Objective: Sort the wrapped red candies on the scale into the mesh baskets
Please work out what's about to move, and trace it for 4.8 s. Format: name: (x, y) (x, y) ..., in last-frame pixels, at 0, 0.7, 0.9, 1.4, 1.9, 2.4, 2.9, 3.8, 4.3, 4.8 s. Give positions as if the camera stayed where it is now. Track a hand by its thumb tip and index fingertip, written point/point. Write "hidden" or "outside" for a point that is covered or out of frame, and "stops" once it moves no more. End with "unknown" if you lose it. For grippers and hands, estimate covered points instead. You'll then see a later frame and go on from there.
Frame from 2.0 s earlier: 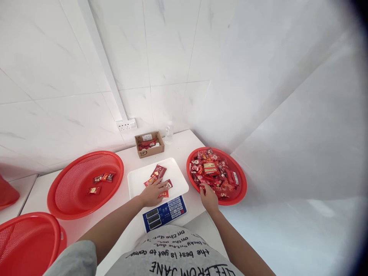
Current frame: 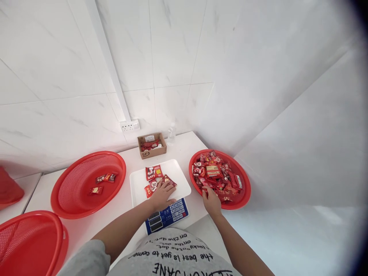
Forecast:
left hand: (177, 201)/(178, 189) (169, 185)/(163, 174) (167, 193)/(169, 181) (171, 186)/(167, 175) (168, 187)/(165, 174) (171, 191)/(169, 177) (175, 190)/(170, 178) (169, 181)/(164, 173) (168, 190)/(170, 178) (170, 186)/(165, 174)

